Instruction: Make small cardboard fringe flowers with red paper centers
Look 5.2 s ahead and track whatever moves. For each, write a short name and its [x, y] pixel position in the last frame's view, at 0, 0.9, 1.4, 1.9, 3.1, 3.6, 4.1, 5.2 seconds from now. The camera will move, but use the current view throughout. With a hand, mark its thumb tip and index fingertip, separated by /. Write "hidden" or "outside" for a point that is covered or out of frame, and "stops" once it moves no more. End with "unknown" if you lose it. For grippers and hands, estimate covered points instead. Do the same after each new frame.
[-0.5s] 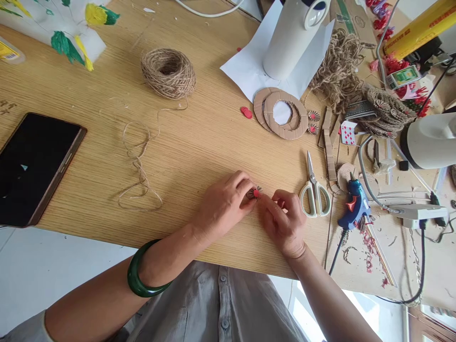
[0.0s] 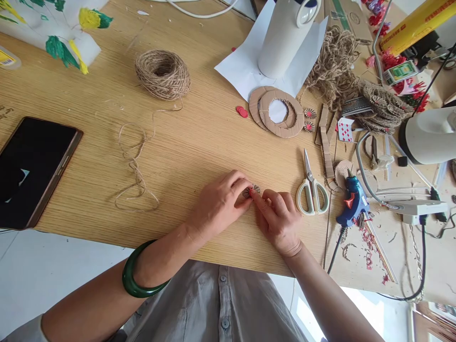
left hand: [248, 195]/[252, 188] [237, 202]/[250, 195] [236, 205]/[251, 196] [243, 208]/[257, 201] [240, 204]/[252, 194] [242, 204]/[249, 195] [243, 206]/[251, 194] [243, 206]/[253, 198]
right hand: [260, 203]/[252, 191] [264, 201]/[254, 192] [263, 201]/[250, 194] [265, 202]/[252, 191] [270, 202]/[254, 189] [266, 193]/[264, 179] [260, 202]/[252, 185] [264, 205]/[254, 185]

